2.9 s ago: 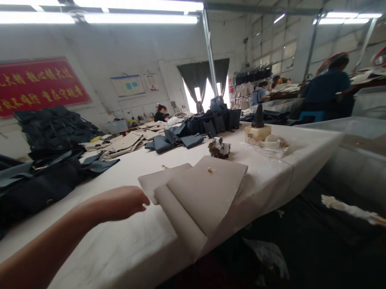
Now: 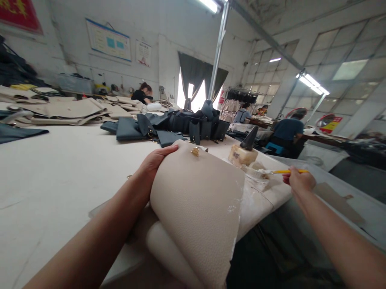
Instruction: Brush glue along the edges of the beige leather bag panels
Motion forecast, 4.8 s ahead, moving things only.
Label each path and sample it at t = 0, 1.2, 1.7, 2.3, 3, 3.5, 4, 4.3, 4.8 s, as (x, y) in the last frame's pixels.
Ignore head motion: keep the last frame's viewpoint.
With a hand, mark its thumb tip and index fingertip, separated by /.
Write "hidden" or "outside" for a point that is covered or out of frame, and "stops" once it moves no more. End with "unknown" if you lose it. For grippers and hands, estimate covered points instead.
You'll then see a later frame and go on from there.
beige leather bag panel with gold clasp: (198, 209) (196, 208) (194, 206) (196, 206) (189, 213) (189, 210) (186, 213) (226, 188) (222, 224)
yellow-handled glue brush: (287, 172) (255, 194) (255, 205) (263, 256) (259, 236) (256, 260) outside outside outside
left hand: (179, 149)/(186, 152) (180, 152)/(189, 155) (179, 151)/(188, 156) (180, 152)/(188, 153) (175, 161)/(183, 159) (176, 160)/(184, 158) (206, 159)/(210, 162) (220, 131)/(232, 132) (200, 189)/(203, 169)
right hand: (288, 167)/(287, 171) (250, 185)/(250, 197) (251, 195)/(252, 212) (267, 240)/(261, 257) (263, 227)/(256, 243) (262, 254)/(253, 264) unknown

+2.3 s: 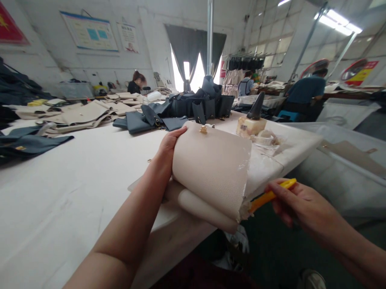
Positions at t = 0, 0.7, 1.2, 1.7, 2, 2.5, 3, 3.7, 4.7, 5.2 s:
beige leather bag panel with gold clasp: (209, 173) (205, 179) (204, 176) (202, 180) (231, 151) (234, 180) (228, 173) (228, 176) (226, 177) (224, 179)
yellow-handled glue brush: (268, 196) (265, 184) (263, 201) (324, 210) (377, 218) (359, 230) (299, 225) (290, 239) (277, 228) (273, 235)
left hand: (187, 130)/(195, 131) (185, 138)/(192, 137) (186, 138)/(192, 135) (212, 133)/(216, 135) (221, 101)/(233, 100) (210, 155)/(210, 140) (200, 163)/(202, 143) (201, 166)/(203, 153) (200, 165)/(202, 146) (200, 165)/(201, 151)
right hand: (269, 182)/(268, 199) (268, 176)/(264, 192) (267, 194)/(262, 206) unknown

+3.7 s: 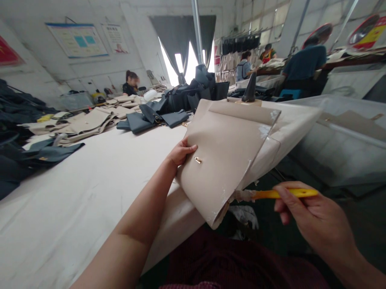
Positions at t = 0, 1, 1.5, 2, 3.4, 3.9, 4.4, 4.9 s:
beige leather bag panel with gold clasp: (223, 154) (222, 156) (220, 158) (220, 157) (218, 157) (217, 156) (215, 143) (204, 141)
yellow-handled glue brush: (274, 193) (266, 189) (261, 194) (257, 199) (260, 194) (299, 193) (284, 190) (269, 187)
left hand: (198, 148)/(199, 138) (197, 148)/(198, 132) (197, 148)/(197, 136) (196, 148)/(197, 136) (195, 147)/(196, 135) (194, 138)/(193, 124) (195, 123)/(190, 110) (177, 134)/(177, 127)
right hand: (278, 187)/(275, 197) (275, 178)/(273, 187) unknown

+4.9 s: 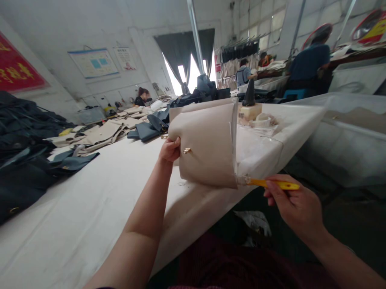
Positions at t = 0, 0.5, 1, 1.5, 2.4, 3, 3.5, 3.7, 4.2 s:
beige leather bag panel with gold clasp: (206, 144) (197, 152) (197, 160) (197, 160) (197, 162) (197, 160) (197, 166) (196, 165) (192, 159)
yellow-handled glue brush: (268, 184) (273, 178) (264, 184) (267, 168) (268, 181) (266, 186) (270, 177) (287, 170) (285, 154)
left hand: (182, 139)/(182, 133) (176, 163)/(179, 157) (173, 178)/(176, 171) (175, 179)/(176, 172) (173, 182)/(174, 173) (174, 180)/(174, 173) (172, 179)/(175, 173) (172, 178)/(174, 173) (170, 172)/(171, 166)
right hand: (268, 180)/(266, 182) (280, 178)/(275, 178) (267, 178)/(265, 184) (270, 164)/(267, 170) (270, 174)/(269, 182) (272, 174)/(271, 184) (277, 169)/(273, 182) (299, 160)/(290, 169) (295, 145)/(287, 149)

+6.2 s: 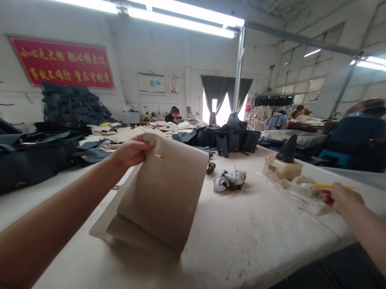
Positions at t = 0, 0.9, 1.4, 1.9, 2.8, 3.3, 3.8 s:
beige leather bag panel with gold clasp: (163, 197) (139, 238) (133, 237) (131, 235) (135, 241) stops
crumpled brown and white rag: (210, 168) (210, 168) (210, 168) (209, 166) (197, 182) (196, 175) hidden
left hand: (155, 144)/(156, 139) (132, 195)/(140, 188) (125, 207)/(134, 200) (123, 206)/(137, 198) (128, 207)/(136, 200) stops

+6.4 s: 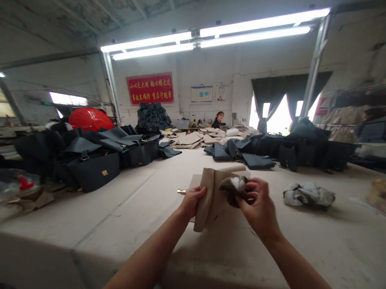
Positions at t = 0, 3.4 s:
crumpled brown and white rag: (235, 189) (293, 212)
left hand: (208, 188)/(208, 188) (205, 203)/(206, 199)
right hand: (243, 194)/(253, 182) (235, 207)/(237, 193)

